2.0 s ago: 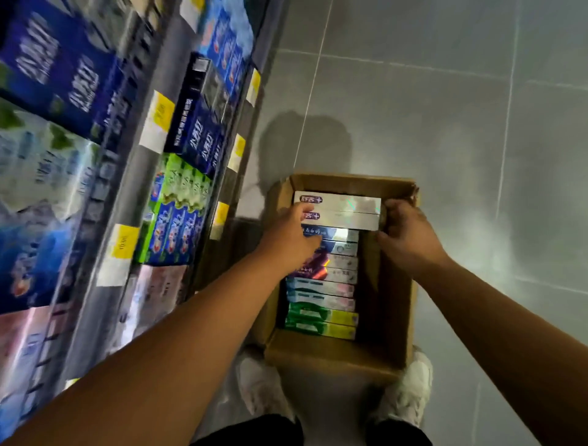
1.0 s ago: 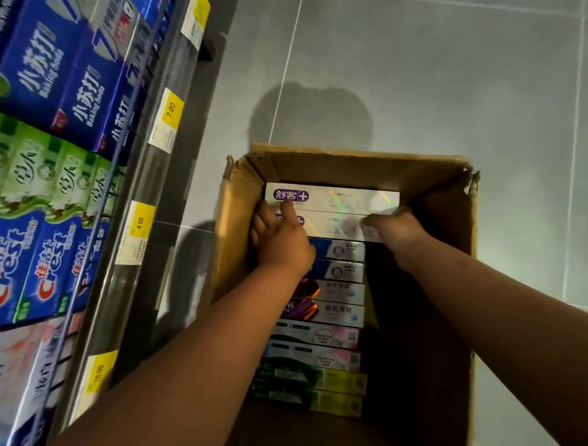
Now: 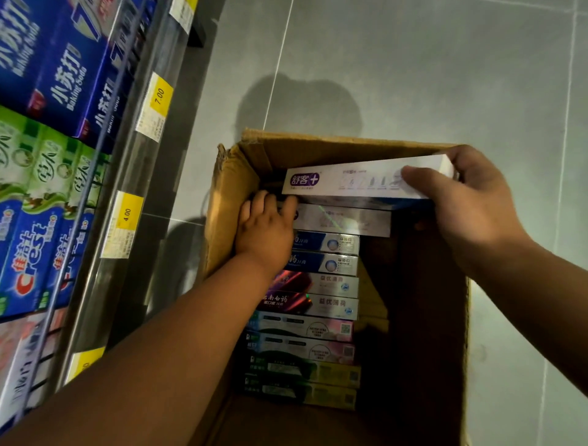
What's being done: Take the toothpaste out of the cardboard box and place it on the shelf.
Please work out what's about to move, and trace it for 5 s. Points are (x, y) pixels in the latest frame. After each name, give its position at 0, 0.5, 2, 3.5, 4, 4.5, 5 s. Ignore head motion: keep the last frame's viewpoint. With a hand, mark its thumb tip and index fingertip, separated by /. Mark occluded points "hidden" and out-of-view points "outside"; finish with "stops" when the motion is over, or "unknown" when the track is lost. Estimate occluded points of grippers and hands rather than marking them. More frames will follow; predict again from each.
white and blue Saky toothpaste box: (367, 181) (420, 166) hidden hidden hidden hidden hidden
left hand: (279, 226)/(287, 193) (306, 242)/(300, 202) unknown
right hand: (407, 164)/(418, 162) (486, 128)/(479, 140) unknown

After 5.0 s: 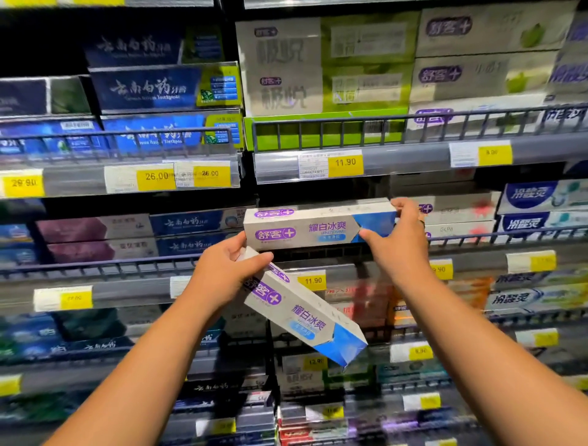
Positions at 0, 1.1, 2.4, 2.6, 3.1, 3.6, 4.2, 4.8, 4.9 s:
white and blue Saky toothpaste box: (320, 225) (319, 243) (320, 246) (320, 246) (320, 246) (320, 246) (320, 246) hidden hidden
white and blue Saky toothpaste box: (301, 309) (290, 323) (319, 215) (317, 213) (321, 217) (323, 218) (351, 219) hidden hidden
left hand: (270, 257)/(271, 233) (279, 266)/(266, 244) (268, 215)/(241, 190) (268, 210)/(241, 189) (267, 220)/(255, 201) (282, 233)/(271, 205) (527, 382)/(515, 332) outside outside
right hand: (363, 229)/(388, 199) (369, 243)/(374, 228) (369, 210)/(395, 183) (366, 209)/(390, 183) (366, 216)/(385, 195) (373, 235)/(395, 204) (562, 380)/outside outside outside

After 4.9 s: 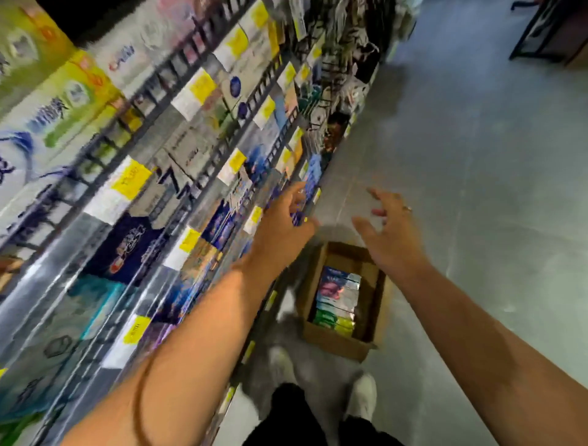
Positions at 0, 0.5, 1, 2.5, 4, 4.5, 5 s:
blue Yunnan Baiyao toothpaste box: (342, 274) (342, 274) (342, 274) (352, 264) (298, 212) (99, 288) hidden
blue Yunnan Baiyao toothpaste box: hidden (340, 269) (340, 269) (343, 271) (270, 271) hidden hidden
left hand: (317, 219)/(305, 184) (335, 241)/(336, 226) (337, 279)/(340, 271) (341, 274)/(330, 257) (265, 253)/(240, 223) outside unknown
right hand: (354, 218)/(363, 188) (362, 251)/(368, 240) (356, 282)/(360, 274) (368, 267)/(374, 264) (349, 200)/(365, 204) (174, 239)/(196, 253) unknown

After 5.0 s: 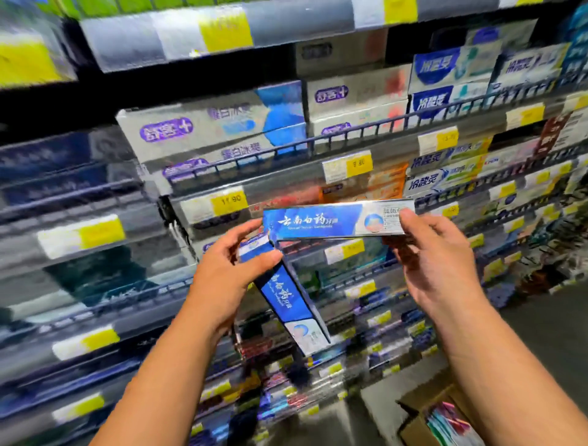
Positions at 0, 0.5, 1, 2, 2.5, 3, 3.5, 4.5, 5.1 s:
blue Yunnan Baiyao toothpaste box: (338, 220) (204, 169) (52, 167) (36, 185) (43, 199) (41, 204) stops
blue Yunnan Baiyao toothpaste box: (285, 294) (136, 283) (0, 300) outside outside outside outside (14, 174) (11, 175)
left hand: (285, 263)/(269, 225) (111, 235)/(102, 189) outside outside outside outside outside outside outside
right hand: (402, 210)/(415, 225) (272, 154)/(280, 160) (111, 142)/(137, 124) (111, 178)/(95, 146) (98, 200)/(110, 166) (5, 228)/(58, 196) (56, 188)/(70, 146) (97, 179)/(89, 136) (99, 193)/(89, 135)

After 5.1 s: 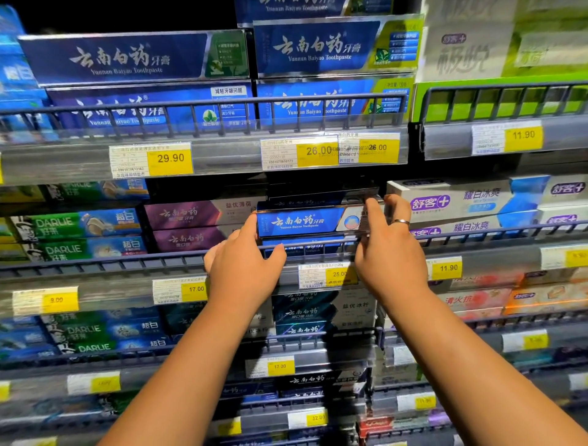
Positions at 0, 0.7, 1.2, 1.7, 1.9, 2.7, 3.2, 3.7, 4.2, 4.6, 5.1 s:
blue Yunnan Baiyao toothpaste box: (312, 221) (327, 220) stops
left hand: (279, 241)/(269, 212) (501, 353)/(495, 314) outside outside outside outside outside outside outside outside outside
right hand: (363, 245)/(370, 199) (522, 342)/(536, 307) outside outside outside outside outside outside outside outside outside

